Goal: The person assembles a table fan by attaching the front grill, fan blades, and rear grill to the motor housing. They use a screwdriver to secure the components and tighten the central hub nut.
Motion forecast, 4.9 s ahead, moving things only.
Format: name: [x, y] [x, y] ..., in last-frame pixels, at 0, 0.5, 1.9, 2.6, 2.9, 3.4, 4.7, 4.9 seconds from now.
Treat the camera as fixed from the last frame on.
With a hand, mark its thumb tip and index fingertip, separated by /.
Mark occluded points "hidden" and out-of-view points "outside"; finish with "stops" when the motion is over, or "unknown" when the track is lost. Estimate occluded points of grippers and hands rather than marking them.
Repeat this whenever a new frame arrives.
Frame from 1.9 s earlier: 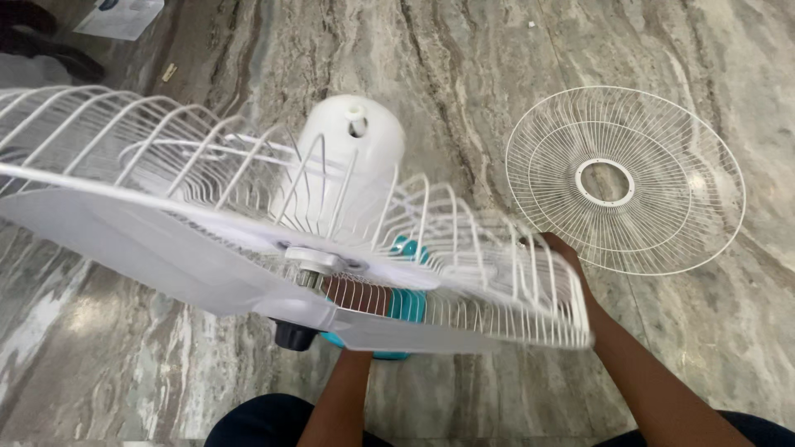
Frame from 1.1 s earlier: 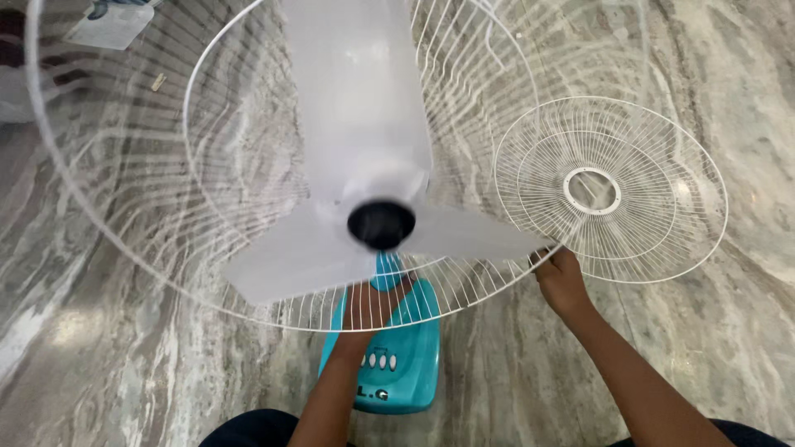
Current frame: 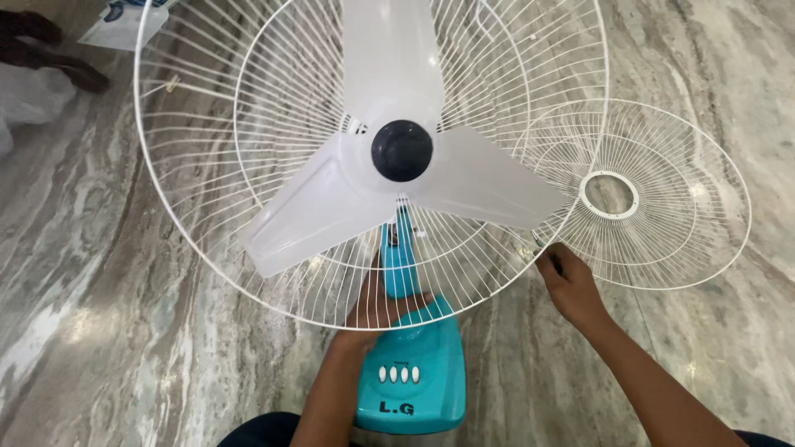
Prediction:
teal table fan with white blades and rear grill: [397, 199] [356, 177] [396, 217] [398, 218] [405, 209] stops
white wire front grill: [627, 194] [627, 194] [627, 194] [627, 194] [626, 189] [678, 118] [389, 136] [392, 158]
green-handled screwdriver: [544, 251] [547, 251] [558, 253] [562, 254] [571, 238] [794, 146] [548, 174] [541, 186]
left hand: [430, 299]/[392, 244] [422, 281]/[398, 253] [460, 299]/[441, 287] [454, 295]/[420, 270] [349, 293]/[319, 273] [258, 198]/[232, 169] [296, 193]/[235, 170] [301, 199]/[246, 178]
right hand: [539, 256]/[540, 261] [541, 253]/[541, 254] [555, 267]/[561, 252] [563, 259]/[564, 255] [574, 244]/[569, 237] [741, 134]/[746, 127] [531, 157]/[540, 139] [496, 200]/[534, 153]

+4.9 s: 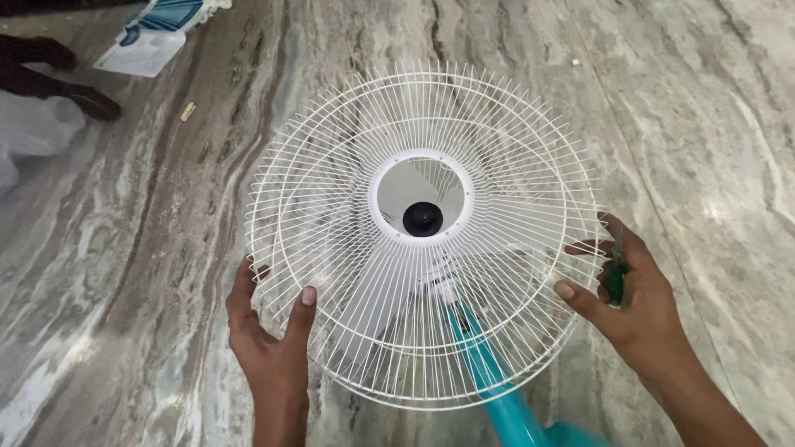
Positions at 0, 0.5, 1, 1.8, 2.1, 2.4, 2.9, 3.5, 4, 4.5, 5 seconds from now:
white wire front grill: [422, 221] [419, 223] [420, 232] [422, 234] [421, 235] [421, 234] [423, 235] [424, 235] [426, 238] [422, 238] [418, 239]
green-handled screwdriver: [616, 269] [605, 260] [598, 263] [598, 262] [596, 263] [596, 261] [597, 263] [597, 265] [600, 269] [600, 267] [595, 271]
left hand: [315, 287]/[248, 258] [288, 294]/[247, 258] [264, 302]/[251, 257] [278, 300]/[255, 262] [277, 304]/[254, 264] [276, 303]/[252, 265] [281, 306]/[254, 266] [283, 305]/[254, 265] [280, 306]/[256, 263] [267, 306]/[256, 261] [260, 307]/[256, 261]
right hand: [558, 286]/[602, 220] [551, 287]/[591, 219] [556, 279]/[586, 225] [559, 273]/[588, 222] [559, 273]/[588, 223] [559, 272]/[587, 221] [562, 273]/[592, 222] [556, 275]/[594, 221] [552, 290]/[600, 224] [545, 307]/[592, 226] [538, 310]/[586, 228]

